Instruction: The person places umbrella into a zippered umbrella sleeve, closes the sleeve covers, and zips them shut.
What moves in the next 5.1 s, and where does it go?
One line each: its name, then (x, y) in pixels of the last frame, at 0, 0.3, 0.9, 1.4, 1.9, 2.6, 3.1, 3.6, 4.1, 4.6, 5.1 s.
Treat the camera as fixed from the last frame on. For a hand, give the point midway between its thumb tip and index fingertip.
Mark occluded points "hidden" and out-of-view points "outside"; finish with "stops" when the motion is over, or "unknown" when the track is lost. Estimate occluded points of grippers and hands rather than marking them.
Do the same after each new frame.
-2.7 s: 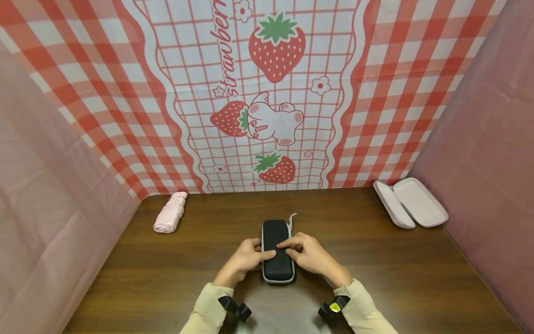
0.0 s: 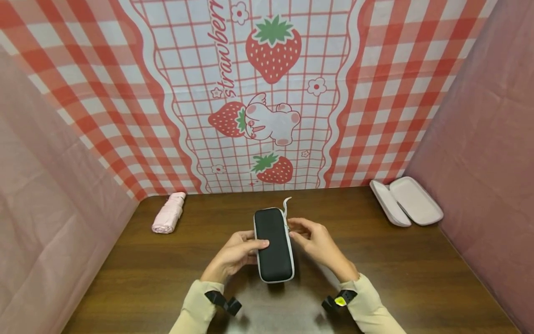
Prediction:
right hand: (293, 227) (293, 229) (294, 232) (296, 235) (292, 233) (292, 235) (294, 238) (293, 244) (292, 244) (294, 246) (294, 247)

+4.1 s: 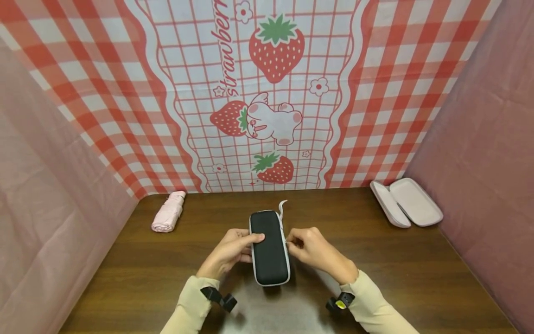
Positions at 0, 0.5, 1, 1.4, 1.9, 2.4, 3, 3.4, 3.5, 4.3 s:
right hand: (293, 243) (295, 246) (295, 247) (295, 251) (296, 252) (296, 253) (297, 253) (296, 257) (295, 257) (293, 252)

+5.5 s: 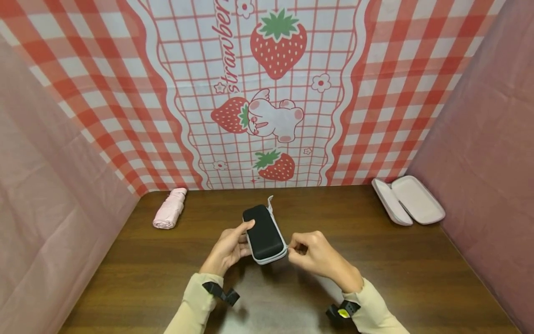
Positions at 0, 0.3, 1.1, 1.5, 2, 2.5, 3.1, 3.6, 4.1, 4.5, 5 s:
black zippered case with gray trim: (264, 235) (263, 234) (264, 241) (263, 245) (261, 245) (259, 242) (259, 240) (260, 239) (262, 238) (268, 249) (272, 264)
left hand: (261, 224) (260, 225) (257, 228) (255, 232) (252, 231) (252, 228) (251, 227) (252, 224) (254, 227) (257, 236) (265, 260)
right hand: (296, 250) (299, 246) (304, 238) (303, 239) (302, 242) (301, 241) (301, 242) (301, 242) (301, 234) stops

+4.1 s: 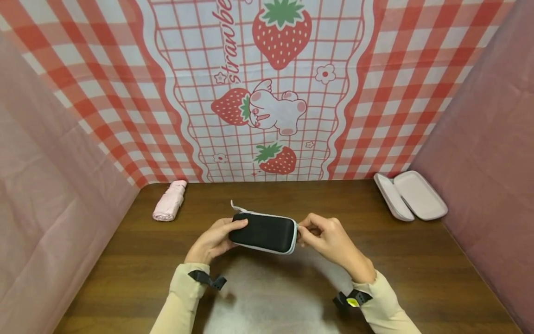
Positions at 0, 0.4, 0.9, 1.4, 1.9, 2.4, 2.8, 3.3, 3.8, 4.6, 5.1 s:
black zippered case with gray trim: (263, 233) (268, 244) (272, 259) (277, 261) (275, 261) (269, 256) (262, 254) (258, 253) (258, 253) stops
left hand: (254, 222) (257, 231) (265, 255) (282, 253) (280, 251) (275, 247) (268, 245) (263, 245) (263, 244) (268, 240) (268, 240)
right hand: (302, 230) (305, 227) (303, 229) (299, 227) (292, 223) (287, 222) (285, 224) (285, 226) (286, 226) (290, 222) (290, 223)

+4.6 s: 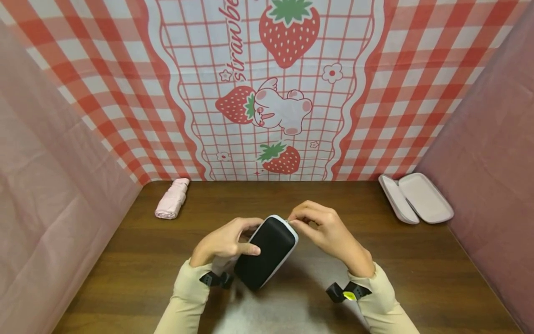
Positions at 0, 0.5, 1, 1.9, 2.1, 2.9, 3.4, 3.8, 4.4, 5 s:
black zippered case with gray trim: (266, 252) (265, 252) (261, 249) (264, 245) (263, 244) (272, 244) (274, 243) (273, 240) (272, 244) (272, 245)
left hand: (271, 241) (271, 241) (265, 238) (267, 235) (265, 232) (275, 229) stops
right hand: (295, 223) (294, 225) (294, 227) (295, 221) (294, 222) (299, 214) stops

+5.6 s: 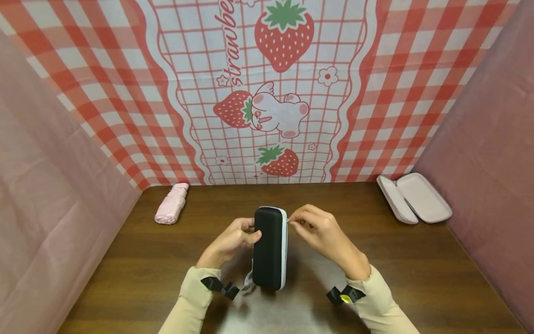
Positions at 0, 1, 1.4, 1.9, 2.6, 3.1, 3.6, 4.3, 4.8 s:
right hand: (295, 222) (291, 225) (291, 227) (291, 226) (293, 228) (293, 227) (293, 229) (291, 230) (293, 234)

